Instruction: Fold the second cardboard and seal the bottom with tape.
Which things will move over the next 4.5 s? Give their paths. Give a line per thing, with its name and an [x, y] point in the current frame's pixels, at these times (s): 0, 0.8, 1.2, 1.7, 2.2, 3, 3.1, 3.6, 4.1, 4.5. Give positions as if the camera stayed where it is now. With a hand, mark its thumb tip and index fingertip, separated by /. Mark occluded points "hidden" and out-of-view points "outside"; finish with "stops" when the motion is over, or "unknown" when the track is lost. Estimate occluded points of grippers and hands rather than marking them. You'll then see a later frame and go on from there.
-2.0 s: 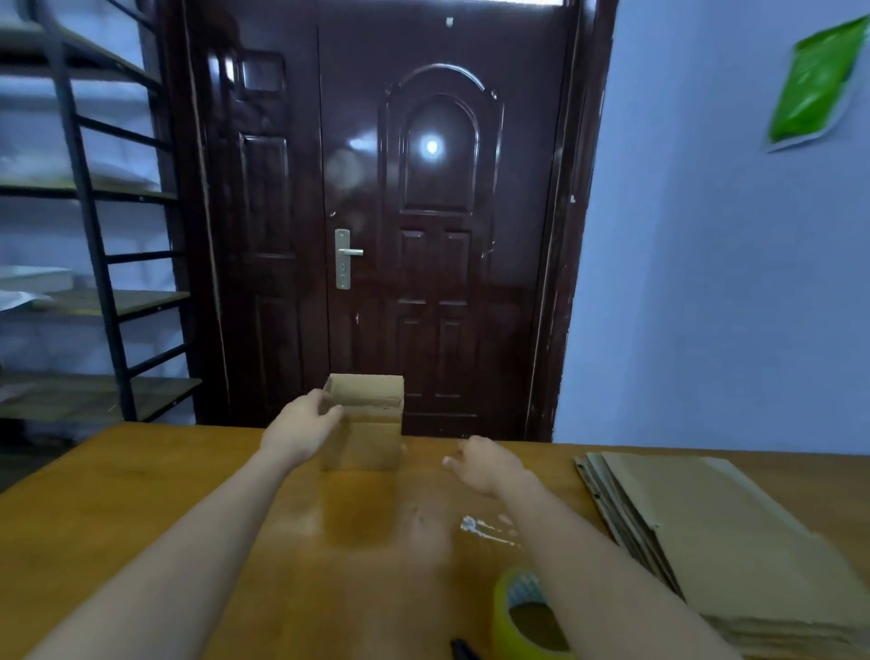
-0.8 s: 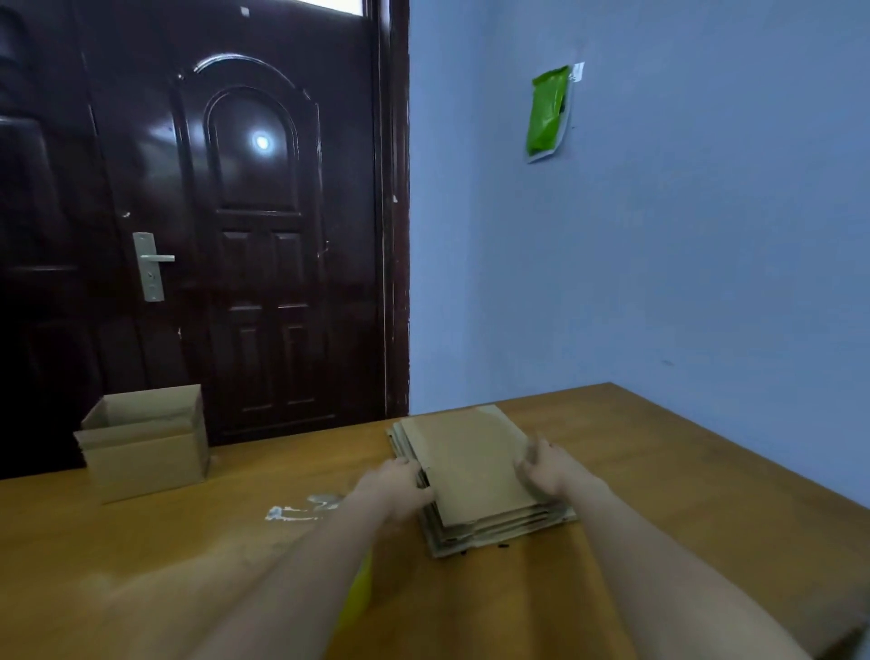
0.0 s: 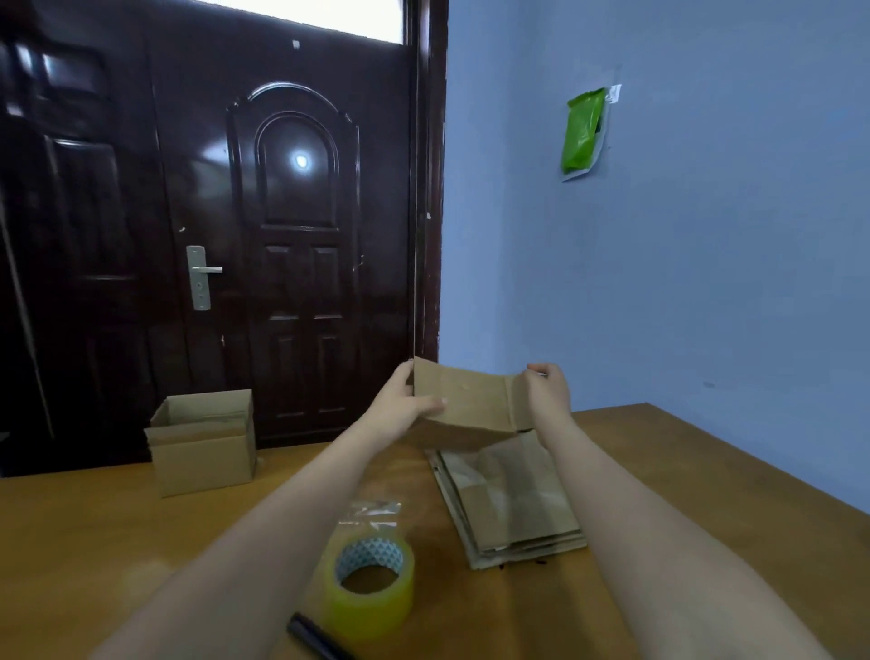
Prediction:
brown cardboard box blank: [469, 404] [306, 418] [323, 423] [325, 465] [321, 468] [311, 477] [311, 482] [319, 485] [310, 493] [315, 496]
left hand: [442, 404]/[431, 369] [308, 364]/[306, 343] [183, 384]/[167, 373] [242, 428]/[242, 408] [257, 427]/[219, 409] [254, 444]/[228, 402] [254, 448]/[229, 406] [211, 408]/[231, 422] [239, 434]/[263, 393] [257, 427]/[272, 411]
right hand: [528, 372]/[528, 363] [296, 446]/[338, 369] [329, 438]/[347, 412] [327, 484]/[335, 458] [332, 485]/[337, 457] [316, 453]/[348, 393] [318, 455]/[344, 397] [328, 451]/[336, 401] [325, 455]/[330, 393] [323, 450]/[331, 394]

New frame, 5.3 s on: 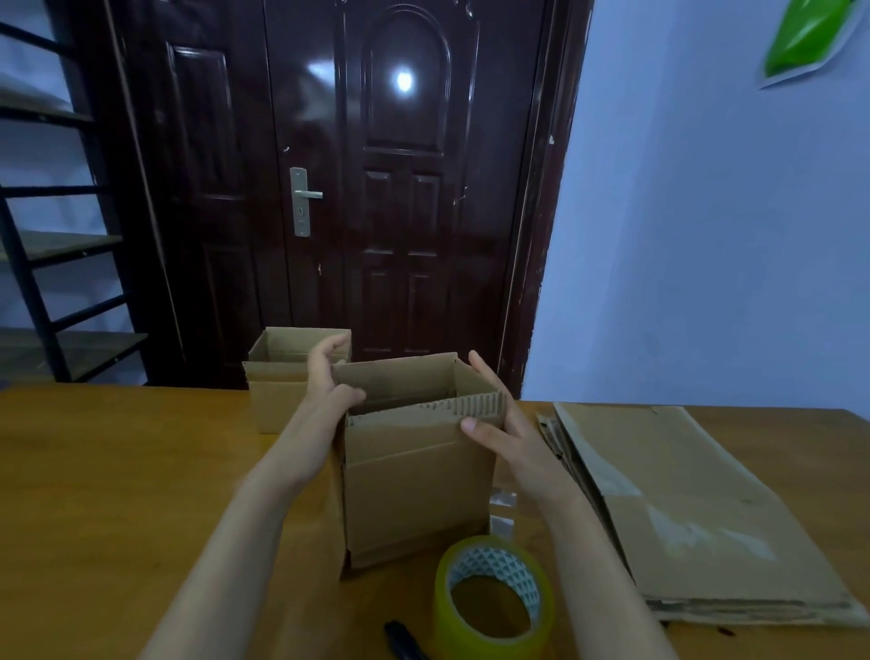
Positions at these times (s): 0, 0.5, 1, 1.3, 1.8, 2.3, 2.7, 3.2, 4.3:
brown cardboard box blank: [416, 463] [421, 458] [419, 470] [408, 476] [396, 486] [393, 499] stops
left hand: [367, 383]/[339, 337] [357, 375]/[357, 379] [398, 407]/[393, 419] [399, 432]/[400, 412] [372, 387]/[359, 362] [378, 454]/[372, 434] [366, 451]/[397, 434] [398, 484]/[393, 442] [474, 650]/[429, 616]
right hand: [457, 425]/[467, 356] [469, 398]/[473, 350] [464, 395]/[450, 363] [467, 398]/[434, 361] [417, 450]/[417, 422] [413, 443]/[426, 411] [413, 440]/[430, 426] [430, 446]/[432, 422] [460, 655]/[482, 648]

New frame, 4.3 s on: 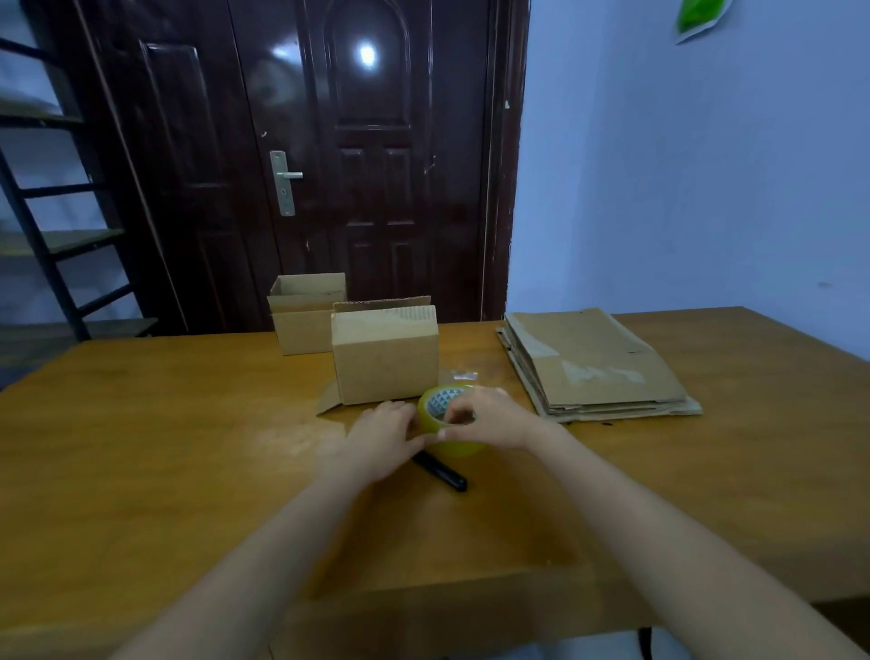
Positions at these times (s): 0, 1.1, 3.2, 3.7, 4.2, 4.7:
yellow packing tape roll: [451, 418] [497, 295] [461, 322] [499, 299] [502, 266] [480, 268]
left hand: [442, 433]/[416, 426] [416, 276]/[412, 289] [472, 215]/[465, 224] [434, 230]/[423, 240] [410, 264]/[421, 255] [393, 290]/[399, 256]
right hand: [433, 430]/[448, 432] [526, 302]/[517, 293] [476, 313]/[437, 313] [507, 298]/[517, 270] [524, 260]/[521, 226] [504, 263]/[494, 228]

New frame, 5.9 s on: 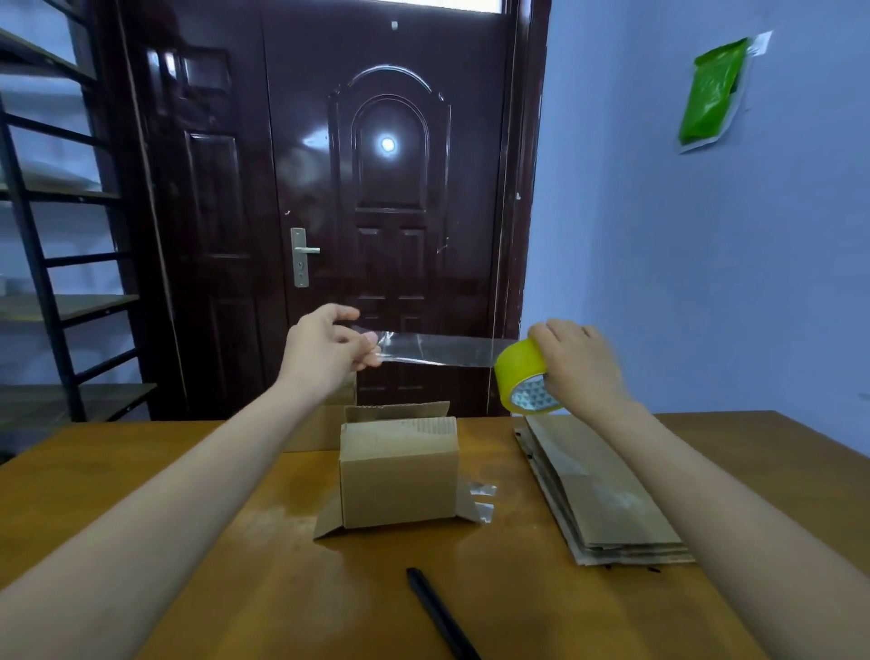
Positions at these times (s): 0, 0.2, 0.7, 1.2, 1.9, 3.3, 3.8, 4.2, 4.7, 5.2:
yellow packing tape roll: [530, 376] [547, 360] [530, 359] [542, 372] [541, 375] [525, 418] [501, 423] [492, 437] [493, 453] [485, 472]
left hand: [375, 332]/[361, 312] [363, 350]/[361, 354] [340, 359]/[345, 357] [326, 345]/[332, 349] [350, 400]/[359, 402] [344, 403]/[338, 403] [326, 414]/[324, 412] [311, 415]/[310, 405] [316, 420]/[319, 413] [320, 427]/[331, 425]
right hand: [575, 384]/[546, 354] [569, 343]/[560, 327] [556, 341]/[540, 315] [587, 378]/[558, 352] [564, 368]/[548, 349] [536, 392]/[520, 380] [510, 393]/[495, 382] [497, 405]/[481, 397] [498, 424]/[479, 409] [491, 448]/[479, 432]

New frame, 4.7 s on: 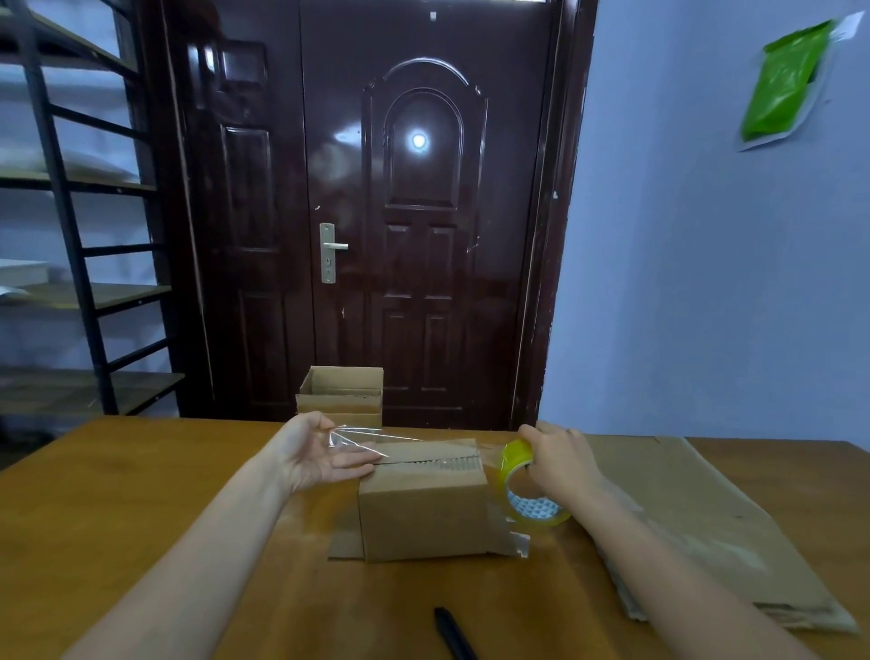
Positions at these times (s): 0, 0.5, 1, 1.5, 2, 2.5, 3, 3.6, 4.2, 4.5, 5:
brown cardboard box blank: [423, 502] [427, 505] [427, 505] [427, 505] [426, 503] [428, 508] [435, 507] [409, 521] stops
yellow packing tape roll: [534, 482] [524, 503] [525, 504] [523, 505] [518, 506] [516, 509] [515, 509] [503, 516] [498, 514] [507, 517] [507, 517]
black utility knife: [455, 636] [455, 636] [455, 636] [455, 636] [455, 636] [455, 636] [455, 636] [455, 636] [455, 636] outside [510, 533]
left hand: [341, 434]/[344, 424] [346, 442]/[357, 439] [342, 441]/[348, 448] [349, 475]/[357, 481] [357, 491]/[358, 486] [440, 421]/[430, 384] [485, 450]/[493, 426] [471, 513]/[478, 459] [470, 519]/[481, 468] [472, 483]/[481, 471] [452, 462]/[479, 469]
right hand: [540, 448]/[518, 430] [530, 475]/[516, 455] [529, 475]/[516, 454] [528, 480]/[519, 459] [514, 483]/[503, 452] [516, 483]/[502, 448] [512, 482]/[501, 451] [504, 477]/[496, 464] [496, 502]/[499, 502] outside/[468, 629] [508, 539]/[490, 523]

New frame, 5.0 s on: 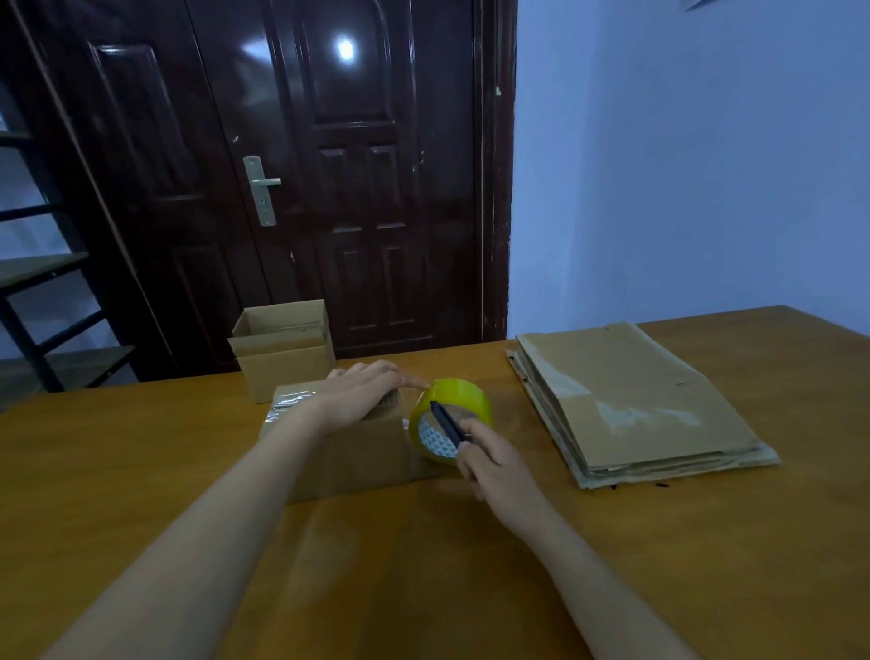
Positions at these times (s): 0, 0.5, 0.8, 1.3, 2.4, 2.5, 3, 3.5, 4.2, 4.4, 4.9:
yellow packing tape roll: [451, 420] [451, 420] [451, 420] [451, 420] [449, 410] [448, 411] [453, 415] [449, 417] [464, 416] stops
black utility knife: [455, 433] [449, 435] [440, 427] [436, 458] [428, 532] stops
left hand: [395, 377]/[425, 380] [395, 382]/[421, 379] [396, 385]/[414, 387] [398, 383]/[415, 393] [398, 380]/[412, 395] [395, 378]/[413, 392] [390, 365]/[414, 396] [398, 369]/[416, 401] [411, 395]/[412, 413] [414, 398]/[412, 423] [423, 396]/[411, 423]
right hand: [456, 438]/[436, 427] [445, 438]/[440, 434] [437, 423]/[439, 408] [447, 464]/[446, 479] [406, 408]/[423, 379] [406, 407]/[422, 378] [413, 401]/[419, 384] [416, 398]/[416, 394] [445, 386]/[447, 380] [449, 387]/[451, 381] [460, 379]/[454, 378]

